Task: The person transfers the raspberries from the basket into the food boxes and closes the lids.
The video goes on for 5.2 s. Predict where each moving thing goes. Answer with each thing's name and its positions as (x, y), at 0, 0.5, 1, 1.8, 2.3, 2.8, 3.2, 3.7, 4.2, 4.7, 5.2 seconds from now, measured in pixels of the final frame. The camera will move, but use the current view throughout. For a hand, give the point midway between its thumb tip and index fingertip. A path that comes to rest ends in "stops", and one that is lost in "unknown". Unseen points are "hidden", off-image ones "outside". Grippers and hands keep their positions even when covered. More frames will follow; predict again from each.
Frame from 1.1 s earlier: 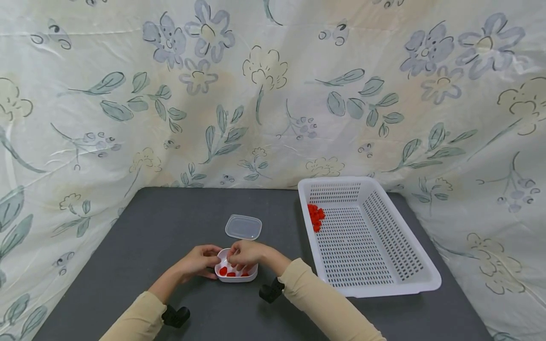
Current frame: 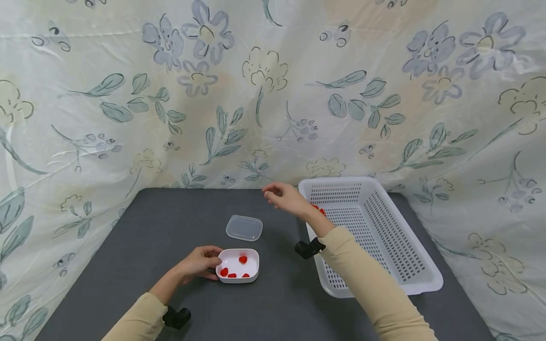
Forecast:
red raspberry: (317, 229) (317, 229) (317, 229) (317, 229) (317, 229) (317, 227) (317, 229) (320, 223) (319, 210) (308, 203) (285, 209)
right hand: (265, 193) (300, 183) (319, 202) (327, 228) (322, 228) (319, 226) (318, 228) (320, 221) (320, 207) (309, 202) (284, 209)

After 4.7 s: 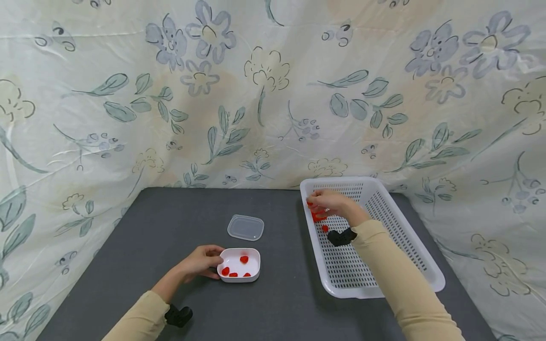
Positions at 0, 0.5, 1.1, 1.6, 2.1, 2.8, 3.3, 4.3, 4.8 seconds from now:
red raspberry: (310, 204) (286, 210) (261, 229) (245, 243) (238, 258) stops
right hand: (310, 202) (285, 209) (259, 227) (242, 244) (235, 258) (237, 264) (240, 241) (296, 193) (318, 203)

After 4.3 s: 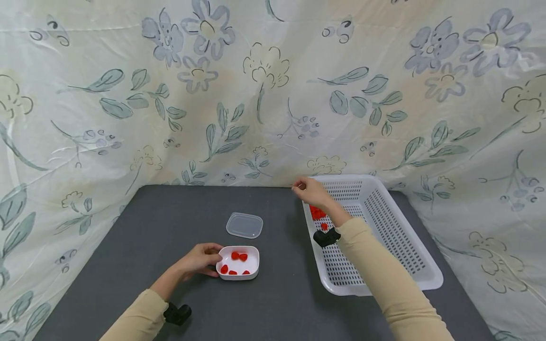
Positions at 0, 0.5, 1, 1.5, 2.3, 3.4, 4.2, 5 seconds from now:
red raspberry: (324, 226) (324, 226) (324, 226) (324, 226) (317, 229) (318, 218) (310, 200) (277, 212)
right hand: (295, 189) (317, 200) (329, 216) (329, 226) (319, 228) (319, 215) (310, 197) (276, 208)

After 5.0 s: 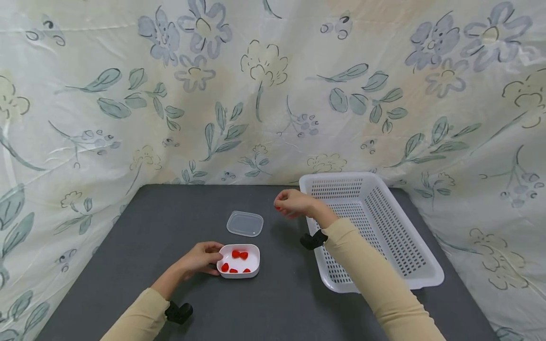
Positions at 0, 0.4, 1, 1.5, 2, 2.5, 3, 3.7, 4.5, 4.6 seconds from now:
red raspberry: (278, 209) (263, 220) (244, 244) (236, 254) (237, 259) (245, 263) stops
right hand: (277, 205) (261, 217) (240, 242) (232, 252) (231, 256) (233, 245) (254, 209) (298, 183) (327, 201) (328, 203)

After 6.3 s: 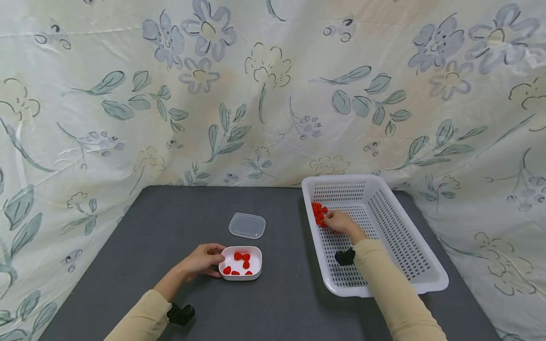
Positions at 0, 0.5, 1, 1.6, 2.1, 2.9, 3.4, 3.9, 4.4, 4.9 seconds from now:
red raspberry: (322, 224) (322, 228) (322, 228) (321, 227) (324, 218) (310, 205) (290, 210) (268, 221) (251, 234) (239, 252)
right hand: (328, 223) (324, 225) (321, 226) (321, 222) (324, 214) (309, 201) (289, 208) (268, 220) (250, 240) (237, 254)

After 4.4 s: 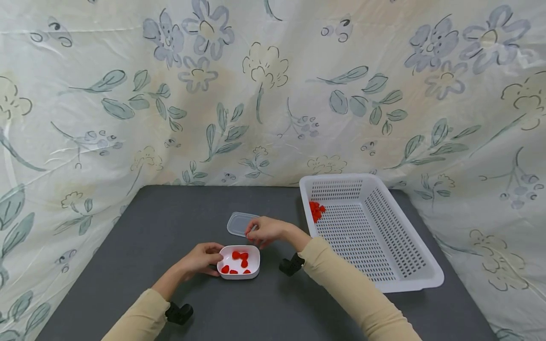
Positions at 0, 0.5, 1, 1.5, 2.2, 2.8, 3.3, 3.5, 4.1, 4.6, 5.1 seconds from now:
red raspberry: (249, 232) (237, 250) (234, 261) (230, 266) (238, 263) stops
right hand: (248, 238) (235, 252) (232, 263) (233, 264) (253, 219) (289, 194) (311, 194) (316, 199) (324, 216) (324, 221) (321, 217)

